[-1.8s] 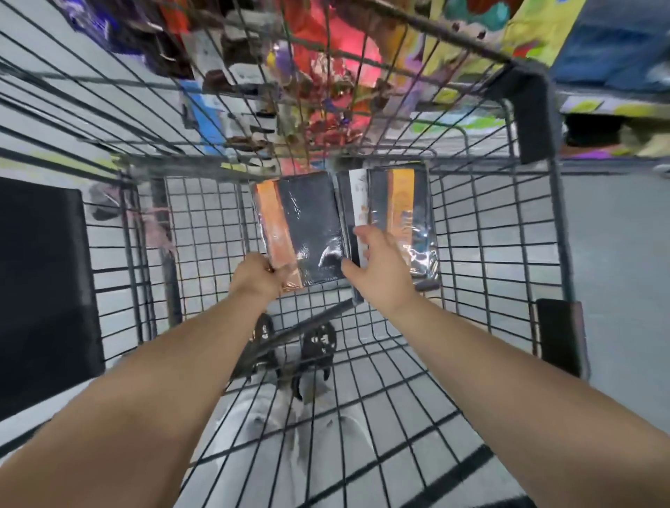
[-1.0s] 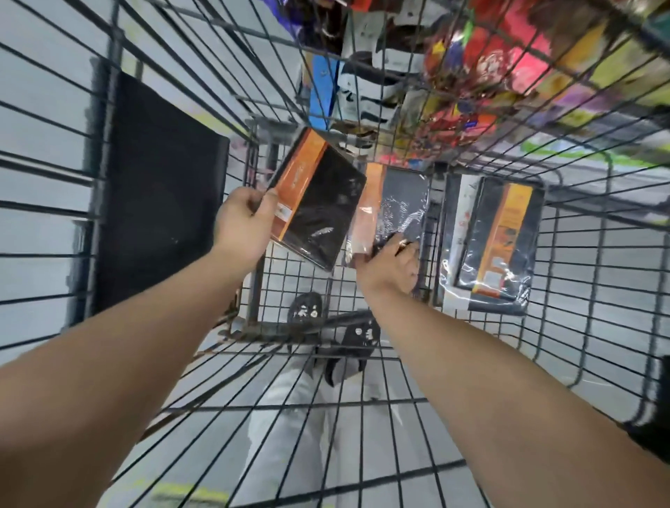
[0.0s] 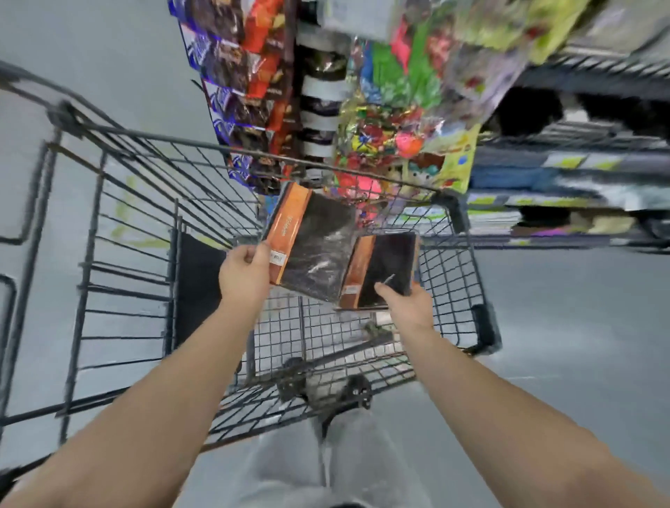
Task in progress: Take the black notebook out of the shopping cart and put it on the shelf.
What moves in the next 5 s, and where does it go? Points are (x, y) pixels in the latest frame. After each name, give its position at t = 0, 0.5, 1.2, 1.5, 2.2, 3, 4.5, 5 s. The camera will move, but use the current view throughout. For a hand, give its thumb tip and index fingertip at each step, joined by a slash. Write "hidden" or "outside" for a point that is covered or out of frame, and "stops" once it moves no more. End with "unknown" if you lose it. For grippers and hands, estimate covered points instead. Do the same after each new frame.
large black notebook with orange edge band: (310, 242) (560, 247) outside outside outside outside outside outside
large black notebook with orange edge band: (379, 271) (596, 292) outside outside outside (656, 124) hidden hidden
left hand: (263, 241)/(266, 259) (489, 219)/(474, 244) outside/(668, 268) (663, 211)/(663, 229) (618, 181)/(628, 188) (615, 193)/(615, 199) (593, 178)/(589, 141) (608, 189)/(595, 158)
right hand: (377, 282)/(386, 289) (587, 315)/(591, 318) outside outside outside (654, 137)/(644, 145) (659, 147)/(653, 153) (651, 161)/(644, 166)

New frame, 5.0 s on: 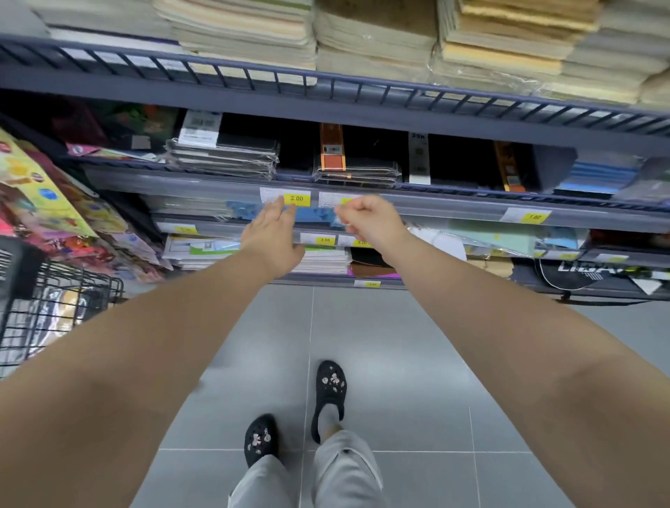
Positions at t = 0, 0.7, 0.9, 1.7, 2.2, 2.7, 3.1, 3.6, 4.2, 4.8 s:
small black notebook with orange center band: (65, 312) (65, 312) (65, 312) (65, 312) (65, 312) (65, 312) (65, 312) (65, 335) outside outside
black notebook with white band: (35, 335) (35, 335) (35, 335) (35, 335) (35, 335) (35, 335) (35, 335) (35, 335) (55, 341) (10, 340)
left hand: (299, 241)/(288, 197) (64, 431)/(18, 332) outside outside outside outside outside (40, 362)/(24, 369) outside outside
right hand: (335, 207)/(341, 212) (209, 393)/(201, 289) (129, 469)/(97, 361) outside outside outside outside (15, 345)/(48, 323) (26, 365)/(75, 342) outside/(40, 352)

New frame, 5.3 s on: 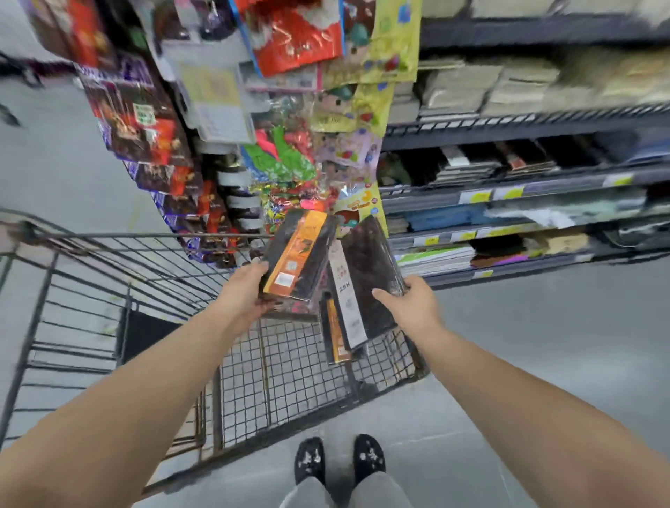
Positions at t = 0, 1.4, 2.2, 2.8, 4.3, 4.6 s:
small black notebook with orange center band: (298, 253) (548, 201) (574, 167) (583, 176) (633, 157) (632, 151)
black notebook with white band: (364, 283) (601, 228) (586, 170) (563, 168) (550, 156) (550, 156)
left hand: (266, 264)/(278, 272) (523, 191)/(522, 208) (551, 168)/(553, 179) (561, 183)/(563, 193) (568, 194)/(545, 183) (560, 198)/(540, 183)
right hand: (376, 287)/(399, 282) (643, 222)/(647, 238) (633, 149)/(617, 172) (604, 179)/(593, 185) (646, 166)/(637, 168) (637, 164)/(628, 169)

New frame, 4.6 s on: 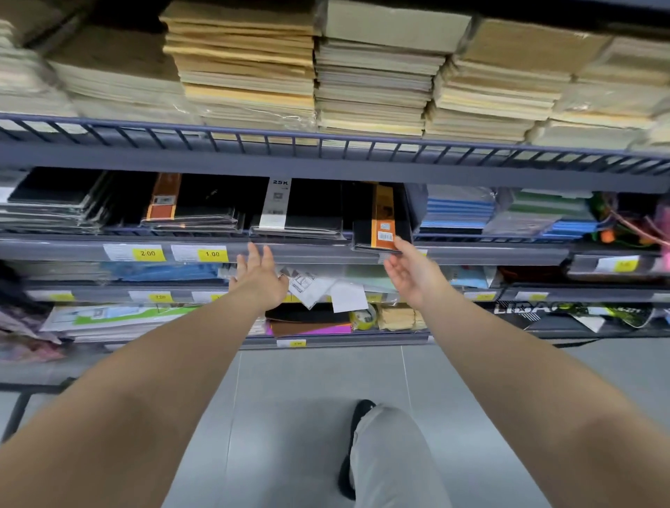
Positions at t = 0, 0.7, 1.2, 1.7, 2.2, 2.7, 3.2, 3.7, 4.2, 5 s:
small black notebook with orange center band: (381, 217) (387, 203) stops
left hand: (282, 274)/(265, 243) (278, 273)/(266, 252) (102, 314)/(113, 240) unknown
right hand: (392, 240)/(389, 245) (364, 222)/(368, 231) (133, 331)/(191, 220) unknown

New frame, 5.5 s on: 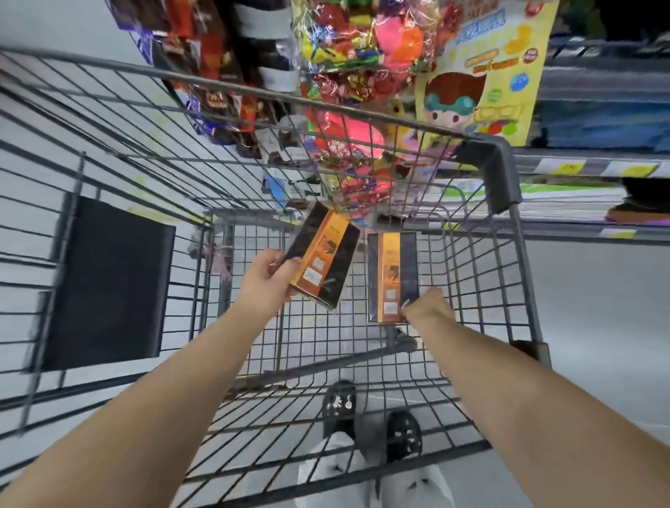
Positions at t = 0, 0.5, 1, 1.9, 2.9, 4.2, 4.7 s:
small black notebook with orange center band: (322, 255) (327, 254) (319, 250) outside outside outside outside
small black notebook with orange center band: (393, 277) (393, 277) (381, 270) outside outside outside outside
left hand: (297, 257)/(289, 263) (299, 254)/(293, 262) (292, 252)/(286, 264) outside outside outside outside
right hand: (407, 307)/(424, 300) (381, 306)/(422, 298) (382, 296)/(411, 286) outside outside outside outside

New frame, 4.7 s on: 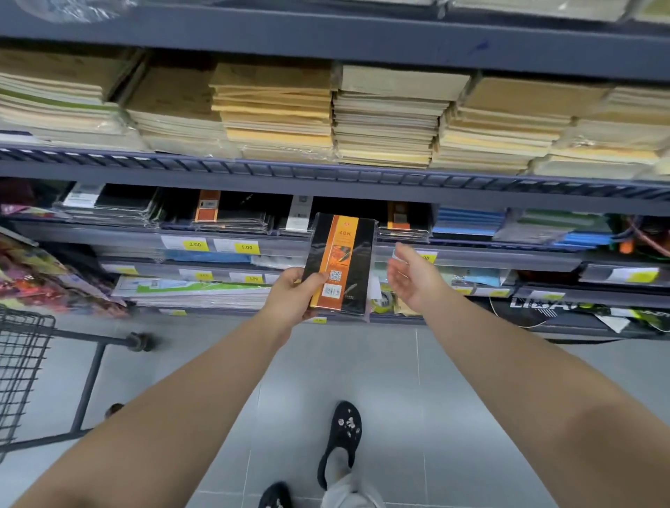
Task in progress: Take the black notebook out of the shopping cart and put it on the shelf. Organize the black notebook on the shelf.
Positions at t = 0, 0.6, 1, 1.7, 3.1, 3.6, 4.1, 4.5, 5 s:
black notebook with white band: (311, 213) (311, 213) (311, 213) (311, 213) (311, 213) (311, 213) (311, 213) (325, 210) (323, 210)
small black notebook with orange center band: (340, 264) (399, 234) (402, 217) stops
left hand: (325, 270)/(320, 275) (359, 258)/(362, 257) (374, 281)/(371, 246) (388, 255)/(389, 229) (385, 241)/(379, 215) (386, 251)/(381, 220) (299, 278)/(299, 231) (310, 259)/(304, 220) (303, 267)/(292, 227)
right hand: (393, 244)/(389, 253) (402, 252)/(405, 257) (410, 257)/(419, 251) (407, 255)/(417, 233) (422, 256)/(433, 226) (426, 256)/(434, 226) (343, 292)/(345, 250) (334, 265)/(346, 228) (332, 259)/(354, 221)

